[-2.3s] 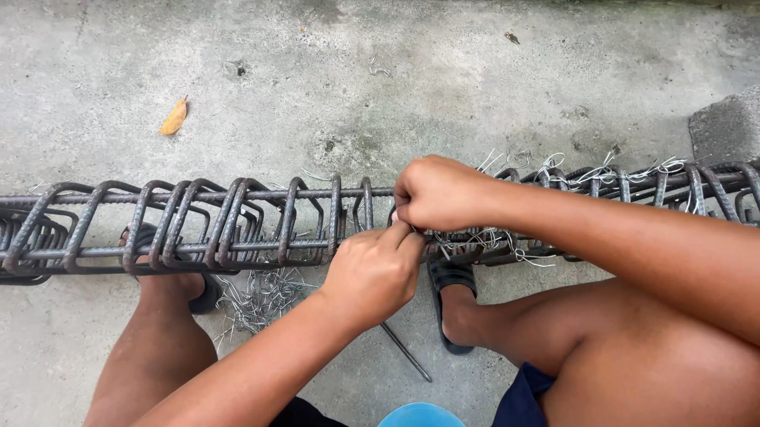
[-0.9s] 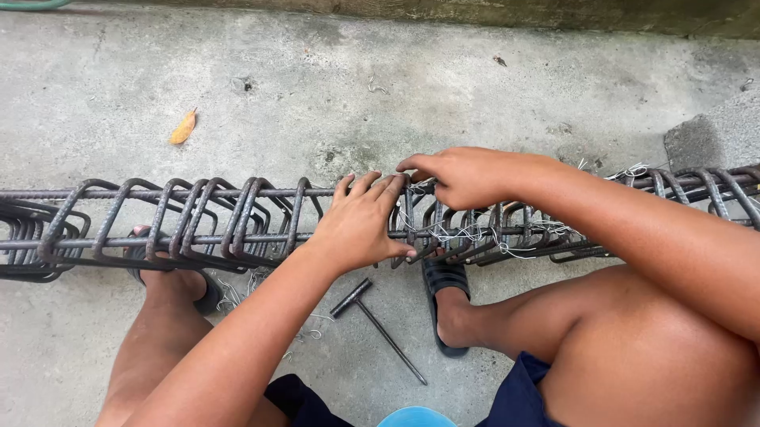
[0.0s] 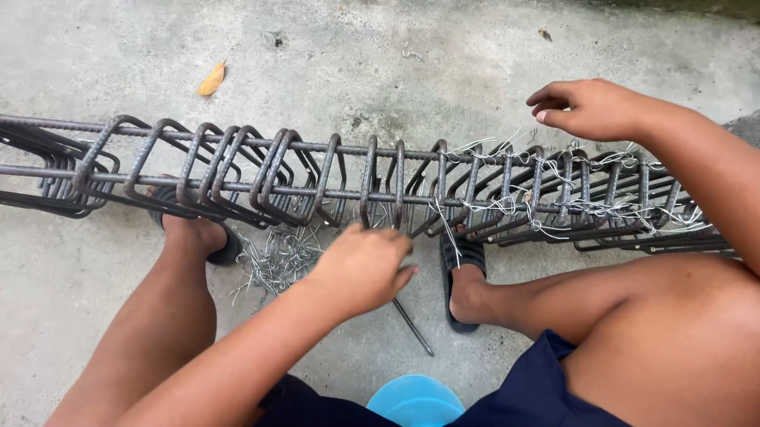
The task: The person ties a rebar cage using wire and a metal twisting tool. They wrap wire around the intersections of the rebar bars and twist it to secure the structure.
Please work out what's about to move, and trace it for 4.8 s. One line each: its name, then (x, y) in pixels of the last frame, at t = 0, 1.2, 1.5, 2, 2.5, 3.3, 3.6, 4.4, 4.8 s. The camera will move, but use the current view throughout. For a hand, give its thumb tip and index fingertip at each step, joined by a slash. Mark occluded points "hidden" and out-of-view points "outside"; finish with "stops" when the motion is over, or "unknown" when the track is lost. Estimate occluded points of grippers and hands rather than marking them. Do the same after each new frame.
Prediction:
T-handled metal twisting hook tool: (404, 316) (391, 288) (412, 281) (414, 365) (490, 416) (664, 267) (658, 182) (587, 193) (575, 193)
left hand: (413, 269)/(398, 256) (382, 264)/(376, 268) (406, 286)/(398, 284) (400, 339)/(389, 310) (483, 396)/(477, 355) (425, 320)/(431, 302) (425, 316)/(431, 302) (440, 264)/(437, 249) (410, 237)/(413, 218)
right hand: (542, 116)/(537, 105) (500, 78)/(484, 78) (524, 104)/(508, 90) (600, 287)/(577, 257) (493, 389)/(525, 287) outside outside (667, 176)/(655, 176) (654, 194)/(654, 191)

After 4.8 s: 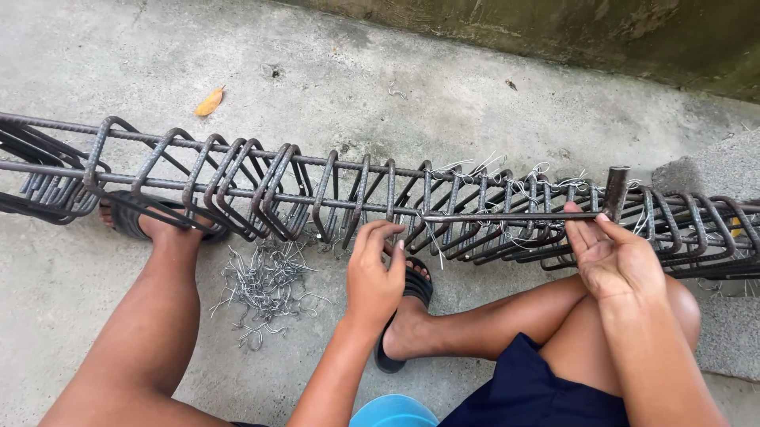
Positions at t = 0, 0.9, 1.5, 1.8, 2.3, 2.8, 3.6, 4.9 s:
T-handled metal twisting hook tool: (540, 216) (534, 130) (545, 167) (552, 190) (528, 151) (470, 96) (315, 139) (326, 137)
piece of silver tie wire: (430, 230) (435, 224) (436, 228) (442, 227) (443, 222) (453, 211) (435, 215) (443, 216)
left hand: (398, 249)/(402, 231) (440, 243)/(442, 231) (441, 237)/(436, 213) (443, 234)/(441, 213) (441, 233)/(433, 226) (448, 213)/(437, 208) (431, 203)/(428, 205) (447, 198)/(433, 197)
right hand: (603, 221)/(603, 219) (588, 98)/(599, 74) (607, 158)/(600, 154) (613, 177)/(612, 183) (570, 110)/(586, 106) (473, 56)/(481, 42) (276, 116)/(290, 115) (287, 118)/(296, 106)

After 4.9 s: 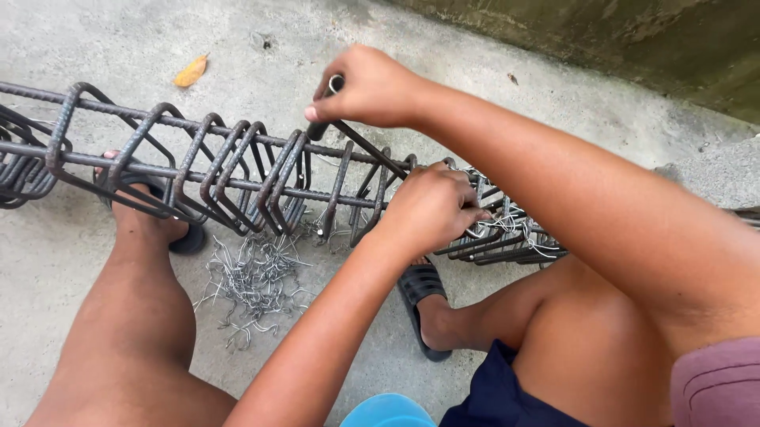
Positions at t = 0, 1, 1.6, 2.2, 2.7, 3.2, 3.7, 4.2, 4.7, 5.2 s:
T-handled metal twisting hook tool: (354, 136) (350, 148) (287, 318) (410, 284) (415, 311) (455, 315) (494, 262) (483, 270) (454, 336) (613, 284)
piece of silver tie wire: (475, 230) hidden hidden (456, 222) (474, 232) (467, 231) (461, 230) (462, 229) (469, 231) (448, 231)
left hand: (484, 212)/(465, 210) (480, 212)/(466, 203) (481, 224)/(464, 227) (455, 312)/(418, 302) (458, 232)/(447, 229) (453, 226)/(446, 220) (447, 224)/(440, 223) (449, 224)/(442, 224) (455, 228)/(446, 222) (427, 235)/(425, 188)
right hand: (313, 113)/(320, 99) (276, 109)/(274, 103) (330, 300)/(345, 283) (350, 408)/(350, 382) outside/(394, 414) (489, 406)/(478, 389) (555, 305)/(533, 294) (533, 319)/(516, 311) outside (501, 389)/(514, 354)

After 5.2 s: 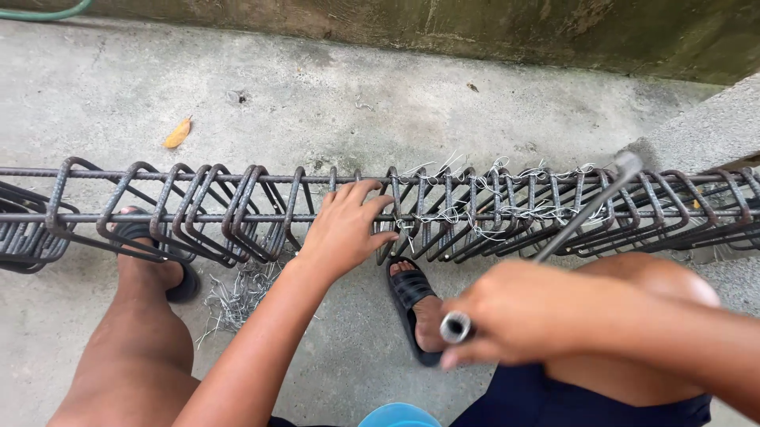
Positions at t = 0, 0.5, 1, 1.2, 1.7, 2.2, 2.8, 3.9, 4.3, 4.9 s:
T-handled metal twisting hook tool: (546, 253) (553, 132) (530, 132) (474, 131) (537, 159) (532, 161) (506, 162) (525, 163) (536, 161) (519, 161)
left hand: (395, 237)/(387, 195) (401, 248)/(397, 194) (403, 243)/(398, 209) (410, 240)/(397, 211) (403, 254)/(394, 202) (407, 235)/(393, 212) (392, 228)/(391, 222) (392, 230)/(393, 219) (395, 227)/(395, 219) (396, 223)/(389, 220)
right hand: (454, 364)/(469, 332) (465, 162)/(463, 153) (458, 138)/(459, 133) (462, 146)/(464, 146) (458, 197)/(448, 187) (454, 195)/(446, 184) (433, 199)/(425, 180) (433, 198)/(447, 195) (442, 185)/(450, 186) (455, 210)/(444, 193)

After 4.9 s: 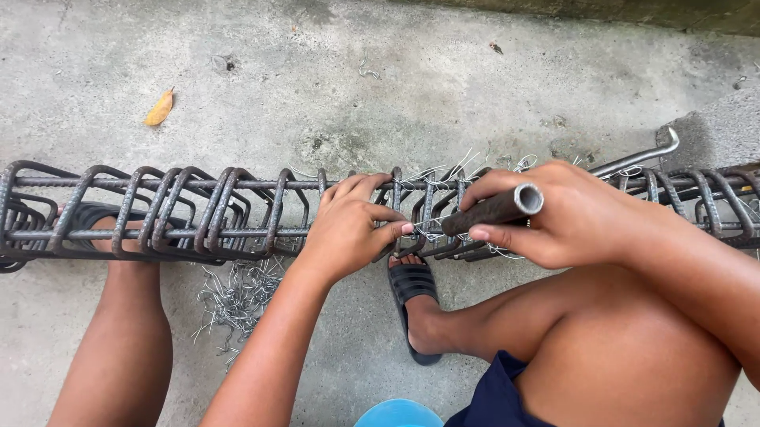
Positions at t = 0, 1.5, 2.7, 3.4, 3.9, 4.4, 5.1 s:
T-handled metal twisting hook tool: (570, 180) (499, 160) (615, 170) (511, 177) (513, 175) (511, 169) (505, 130)
piece of silver tie wire: (422, 230) (418, 226) (404, 232) stops
left hand: (408, 232)/(400, 225) (395, 216)/(385, 210) (433, 249)/(403, 209) (241, 206)/(239, 197) (221, 183)/(216, 178) (216, 188)/(218, 180) (404, 284)/(392, 250)
right hand: (483, 235)/(470, 213) (472, 181)/(470, 161) (506, 191)/(532, 187) (432, 255)/(443, 238) (439, 247)/(448, 237) (439, 247)/(446, 242) (432, 142)/(444, 135)

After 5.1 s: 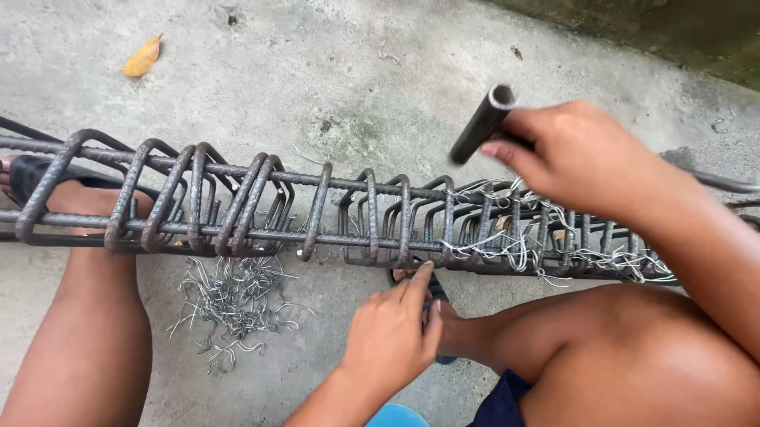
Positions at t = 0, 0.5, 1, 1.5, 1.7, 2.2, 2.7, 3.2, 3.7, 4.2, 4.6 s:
T-handled metal twisting hook tool: (582, 154) (602, 197) (590, 216) (592, 217) (586, 219) (577, 230) (571, 236) (565, 221) (565, 214) (580, 226) (536, 127)
piece of silver tie wire: (454, 248) (454, 248) (454, 248) (454, 248) (454, 248) (454, 248) (454, 248) (438, 264) (440, 261) (441, 261) (432, 260)
left hand: (431, 302)/(419, 263) (425, 287)/(420, 265) (451, 312)/(434, 262) (450, 311)/(434, 260) (451, 313)/(434, 262) (449, 311)/(433, 261) (449, 314)/(436, 262) (449, 313)/(435, 260) (449, 310)/(438, 258) (446, 305)/(439, 258) (427, 263)/(438, 248)
right hand: (495, 154)/(504, 148) (485, 224)/(492, 220) (496, 254)/(499, 244) (511, 250)/(487, 236) (501, 252)/(503, 243) (499, 253)/(517, 249) (484, 258)/(489, 247) (496, 235)/(504, 228) (507, 245)/(506, 242) (502, 243)/(504, 237) (542, 139)/(536, 122)

